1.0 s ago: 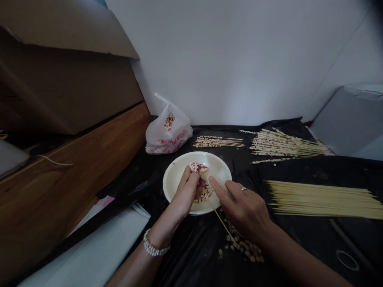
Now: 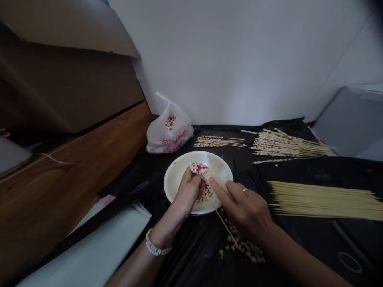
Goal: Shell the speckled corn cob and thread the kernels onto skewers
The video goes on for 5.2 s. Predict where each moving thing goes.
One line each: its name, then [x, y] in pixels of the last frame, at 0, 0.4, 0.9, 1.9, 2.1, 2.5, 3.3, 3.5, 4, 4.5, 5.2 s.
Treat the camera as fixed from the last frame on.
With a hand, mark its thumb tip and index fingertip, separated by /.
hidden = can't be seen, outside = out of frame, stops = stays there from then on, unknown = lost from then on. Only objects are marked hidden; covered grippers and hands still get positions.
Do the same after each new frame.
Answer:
left hand: [205, 177]/[201, 173] [200, 171]/[199, 171] [200, 166]/[199, 176] [200, 168]/[201, 180] [201, 172]/[201, 182] [200, 172]/[200, 176] [202, 168]/[201, 176] [201, 164]/[200, 180] [201, 169]/[201, 181] [204, 176]/[199, 178] [200, 171]/[201, 177]

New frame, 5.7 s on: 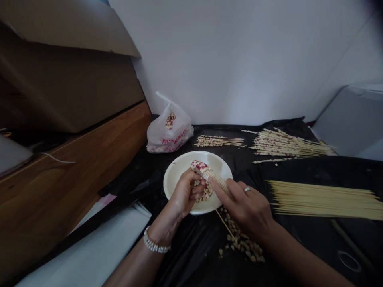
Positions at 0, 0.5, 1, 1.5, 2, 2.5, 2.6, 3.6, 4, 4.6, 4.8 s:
left hand: [203, 177]/[199, 178] [201, 172]/[199, 175] [206, 173]/[200, 178] [203, 175]/[201, 177] [202, 175]/[200, 176] [202, 169]/[200, 179] [202, 172]/[199, 178] [200, 173]/[199, 176] [197, 170]/[197, 174] [199, 172]/[197, 177] [201, 171]/[199, 176]
right hand: [227, 193]/[212, 180] [221, 191]/[218, 173] stops

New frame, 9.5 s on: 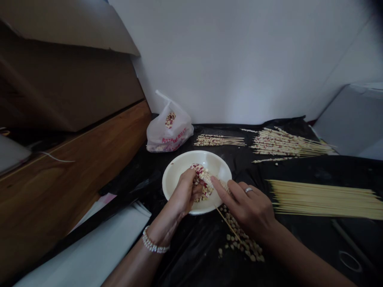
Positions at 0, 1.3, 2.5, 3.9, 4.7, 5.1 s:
left hand: [202, 171]/[198, 177] [203, 179]/[199, 177] [203, 176]/[202, 174] [207, 183]/[201, 173] [204, 173]/[201, 176] [202, 182]/[200, 175]
right hand: [229, 191]/[213, 178] [228, 189]/[217, 174] [222, 191]/[216, 170] [223, 192]/[216, 175] stops

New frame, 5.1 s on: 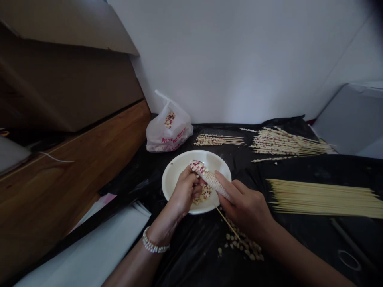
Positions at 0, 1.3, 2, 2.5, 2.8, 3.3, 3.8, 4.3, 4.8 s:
left hand: [201, 182]/[200, 175] [201, 178]/[199, 175] [202, 181]/[196, 177] [202, 180]/[197, 177] [200, 172]/[199, 177] [202, 173]/[195, 178] [203, 177]/[200, 178] [205, 182]/[200, 176] [209, 169]/[204, 176]

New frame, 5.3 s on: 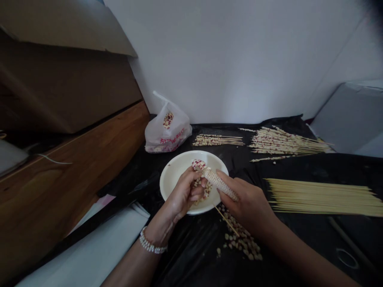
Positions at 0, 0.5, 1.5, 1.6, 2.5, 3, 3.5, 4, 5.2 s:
left hand: [205, 172]/[202, 177] [204, 169]/[202, 180] [199, 172]/[201, 179] [199, 170]/[200, 181] [203, 166]/[199, 177] [204, 175]/[202, 180] [203, 183]/[199, 180] [205, 182]/[202, 178] [202, 177]/[198, 178]

